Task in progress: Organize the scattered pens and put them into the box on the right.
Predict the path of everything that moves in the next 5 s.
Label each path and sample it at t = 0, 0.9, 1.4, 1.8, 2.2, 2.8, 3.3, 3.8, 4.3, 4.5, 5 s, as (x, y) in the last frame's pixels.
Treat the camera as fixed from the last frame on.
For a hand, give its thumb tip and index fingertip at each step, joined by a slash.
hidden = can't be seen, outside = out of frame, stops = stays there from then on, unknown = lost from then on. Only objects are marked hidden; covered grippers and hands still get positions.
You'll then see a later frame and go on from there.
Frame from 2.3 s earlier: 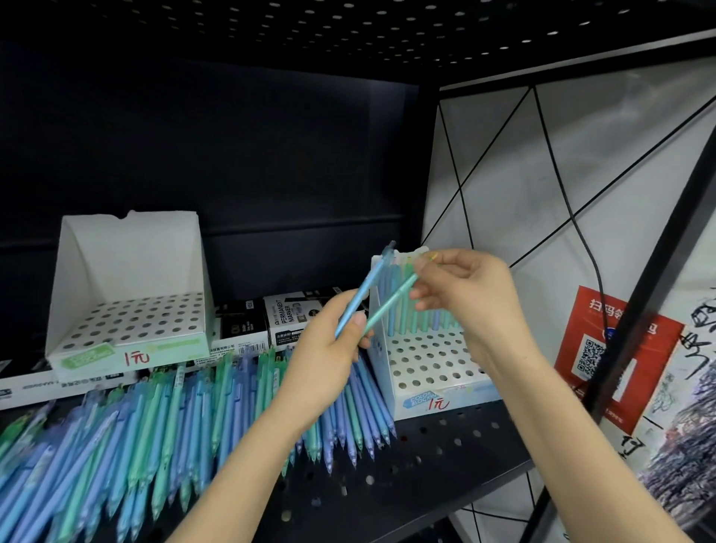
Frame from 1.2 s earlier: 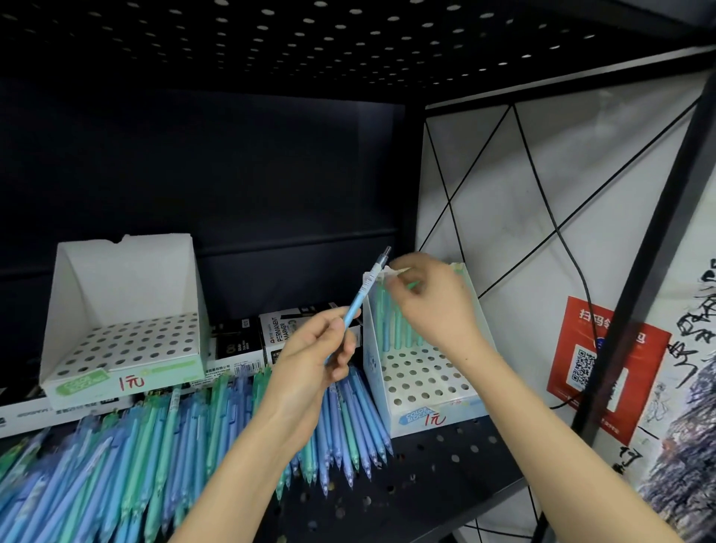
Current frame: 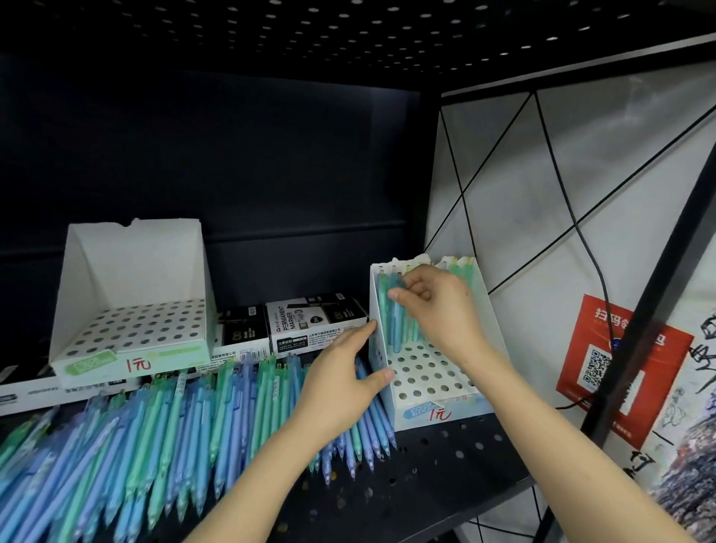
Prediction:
green pen: hidden hidden (262, 418) (272, 408) (282, 402) (311, 349) (343, 344) (398, 310) (449, 298) (430, 304) (411, 312)
green pen: hidden hidden (290, 462) (267, 456) (265, 433) (284, 356) (352, 364) (386, 317) (367, 296) (370, 298) (387, 303)
purple pen: hidden hidden hidden (113, 423) (78, 413) (248, 407) (313, 391) (358, 329) (329, 330) (331, 329) (339, 331)
left hand: (393, 363)/(377, 306) (164, 416)/(108, 376) (153, 412)/(128, 395) (138, 404)/(123, 406) (110, 383)/(120, 395) (296, 335)/(311, 354) (360, 334)/(369, 348) (393, 320)/(387, 328) (362, 310)/(362, 329) (364, 313)/(364, 331) (380, 318)/(382, 328)
right hand: (388, 286)/(396, 284) (221, 404)/(264, 358) (236, 386)/(263, 357) (248, 376)/(264, 358) (259, 364)/(271, 364) (298, 307)/(294, 310) (366, 294)/(369, 294) (406, 286)/(405, 301) (475, 268)/(473, 265) (444, 273)/(442, 274) (412, 267)/(406, 284)

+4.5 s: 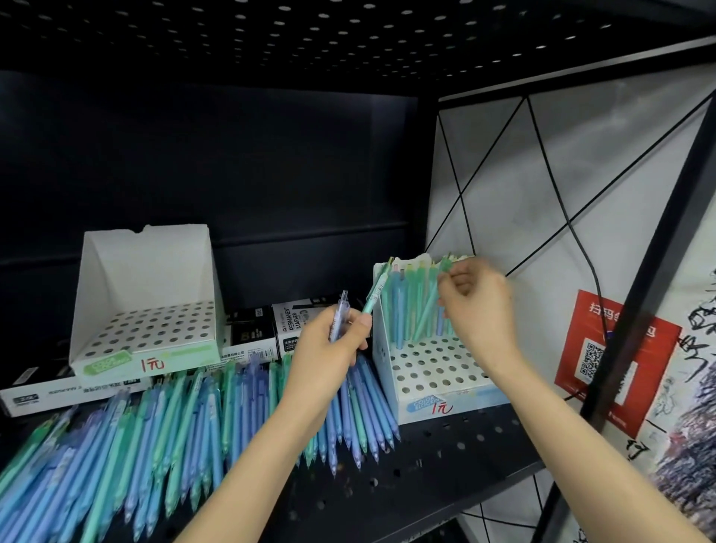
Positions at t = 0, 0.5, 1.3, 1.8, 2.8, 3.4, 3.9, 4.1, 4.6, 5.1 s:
green pen: (431, 302) (412, 310) (412, 310) (412, 310) (412, 310) (412, 310) hidden hidden hidden hidden
green pen: (373, 297) (389, 301) (443, 302) (429, 307) (424, 308) (424, 308) hidden hidden hidden hidden
purple pen: (336, 327) (344, 329) (348, 327) (357, 324) (469, 293) (443, 304) (437, 306) stops
left hand: (368, 312)/(368, 329) (383, 316)/(385, 326) (348, 313)/(371, 314) (358, 321)/(370, 316) (379, 333)/(371, 300) (401, 354)/(379, 293) (305, 352)/(295, 327) (199, 397)/(170, 368) (183, 415)/(138, 383) (146, 407)/(136, 393)
right hand: (444, 272)/(442, 273) (412, 267)/(407, 283) (449, 278)/(442, 258) (431, 285)/(434, 273) (488, 259)/(487, 257) (448, 273)/(447, 276) (345, 338)/(346, 328) (271, 381)/(291, 355) (233, 391)/(269, 365) (252, 378)/(263, 372)

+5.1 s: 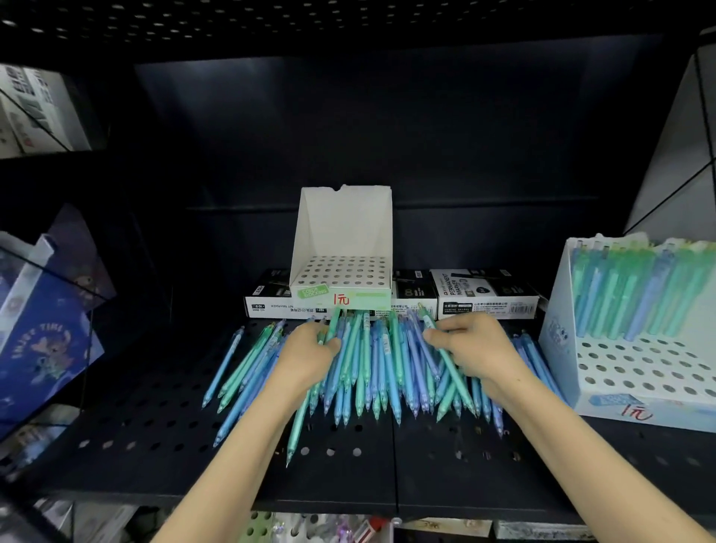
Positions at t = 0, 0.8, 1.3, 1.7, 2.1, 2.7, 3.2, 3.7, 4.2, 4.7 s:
green pen: (449, 362) (713, 281) (663, 297) (667, 297) (671, 296) (679, 294) stops
green pen: (324, 341) (486, 274) (548, 279) (588, 276) (620, 287) outside (697, 302) (687, 301) stops
green pen: (301, 409) (460, 349) (519, 351) (533, 363) (545, 341) (563, 308) (578, 280) (587, 284) outside outside
left hand: (337, 331)/(327, 320) (497, 253)/(504, 254) (561, 264)/(580, 263) (598, 276)/(615, 274) (628, 294)/(642, 293) (568, 260)/(602, 265) (581, 268)/(618, 260) (598, 284)/(618, 256) (596, 307)/(577, 254) (598, 357)/(573, 262)
right hand: (421, 328)/(427, 327) outside (664, 280)/(673, 292) (647, 236)/(642, 248) (645, 240)/(634, 266) outside outside (702, 253)/(708, 261) outside outside

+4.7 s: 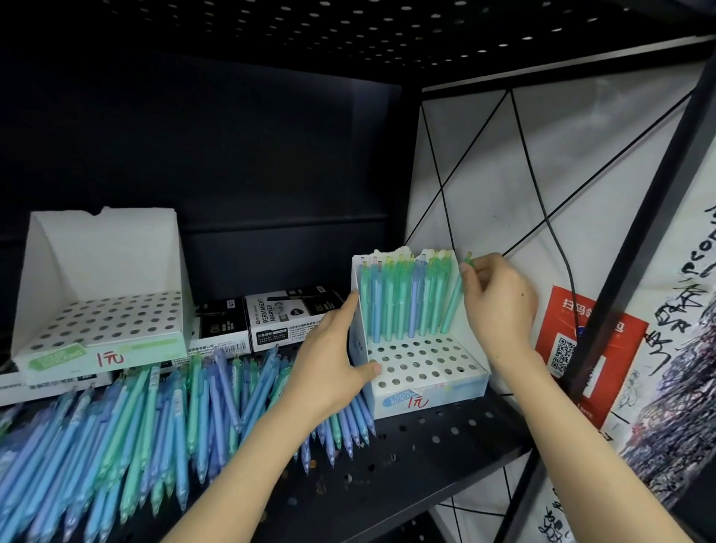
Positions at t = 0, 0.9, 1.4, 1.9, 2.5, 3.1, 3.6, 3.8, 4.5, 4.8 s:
purple pen: hidden hidden (215, 389) (240, 385) (254, 375) (256, 369) (267, 328) (299, 315) (393, 300) (375, 306)
green pen: hidden hidden hidden hidden (257, 398) (248, 393) (253, 354) (273, 343) (311, 311) (311, 311)
blue pen: hidden hidden hidden (92, 424) (38, 465) (179, 389) (233, 359) (260, 344) (296, 327) (297, 322)
blue pen: hidden hidden hidden hidden (18, 483) (166, 397) (225, 353) (250, 339) (287, 321) (288, 316)
left hand: (386, 361)/(358, 278) (146, 397)/(125, 360) (152, 415)/(85, 374) (114, 416)/(101, 409) (71, 440)/(102, 443) (201, 376)/(214, 374) (248, 347)/(269, 355) (267, 347)/(282, 345) (308, 322)/(320, 323) (308, 323)/(320, 322)
right hand: (467, 260)/(469, 266) (234, 378)/(252, 352) (180, 399)/(223, 396) (206, 379)/(240, 373) (230, 370)/(233, 379) (235, 365)/(239, 381) (249, 317)/(246, 342) (295, 295)/(283, 318) (386, 299)/(386, 291) (367, 307)/(369, 312)

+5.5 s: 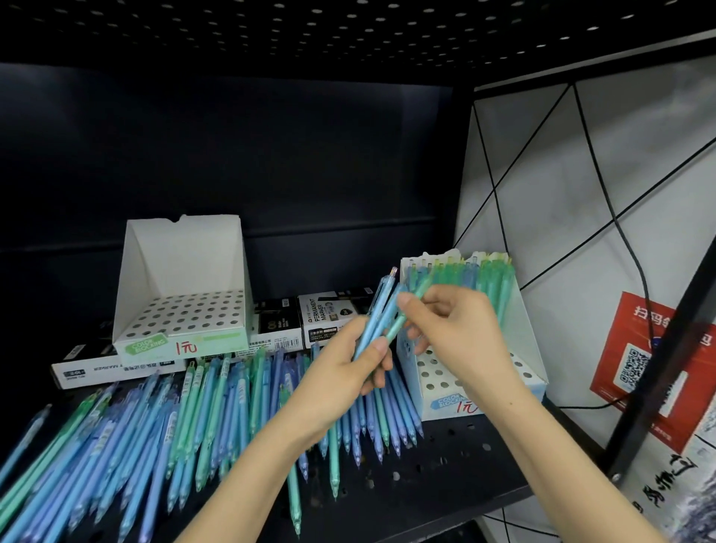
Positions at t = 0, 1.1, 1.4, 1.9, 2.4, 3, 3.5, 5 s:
green pen: (406, 312) (431, 313) stops
blue pen: (381, 325) (368, 316) (394, 315) (484, 298) (446, 314) stops
blue pen: (374, 316) (356, 314) (376, 317) (366, 314) (376, 317) (453, 316) (489, 306) (457, 312)
left hand: (387, 336)/(399, 333) (368, 329)/(377, 336) (387, 334)/(394, 335) (372, 327)/(385, 315) (370, 330)/(388, 327) (437, 332)/(439, 301) (426, 355)/(408, 293) (240, 406)/(190, 361)
right hand: (401, 290)/(406, 315) (429, 299)/(433, 307) (398, 293)/(401, 305) (503, 265)/(499, 268) (448, 291)/(450, 294) (484, 294)/(472, 284) (504, 280)/(502, 261) (266, 402)/(309, 362)

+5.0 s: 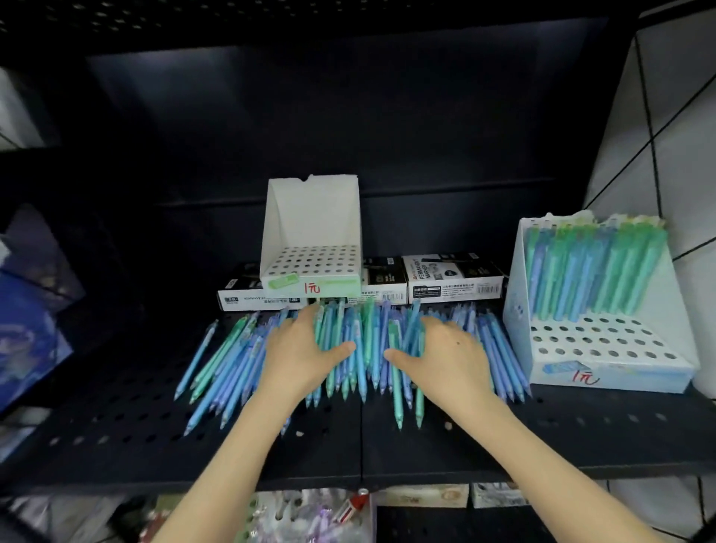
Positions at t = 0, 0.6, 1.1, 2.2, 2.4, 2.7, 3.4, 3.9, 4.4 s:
green pen: (420, 386) (432, 402) (470, 392) (654, 271) (632, 276) (609, 278) (601, 279) stops
blue pen: hidden (319, 328) (306, 329) (504, 254) (508, 253) (516, 250) (657, 236) (652, 269) (621, 282)
purple pen: hidden (282, 403) (262, 395) (451, 355) (458, 358) (464, 361) (474, 357) (482, 354) (495, 347)
left hand: (355, 341)/(315, 300) (322, 332)/(310, 306) (309, 319)/(311, 321) (482, 273)/(498, 263) (488, 274)/(503, 261) (493, 275)/(510, 264) (500, 279)/(527, 269) (487, 265)/(507, 261) (481, 264)/(488, 260)
right hand: (379, 339)/(416, 312) (405, 325)/(416, 305) (443, 316)/(442, 331) (697, 219)/(677, 219) (662, 233)/(647, 229) (621, 229)/(599, 232) outside/(702, 185) (680, 228)/(678, 209) (634, 247)/(635, 233)

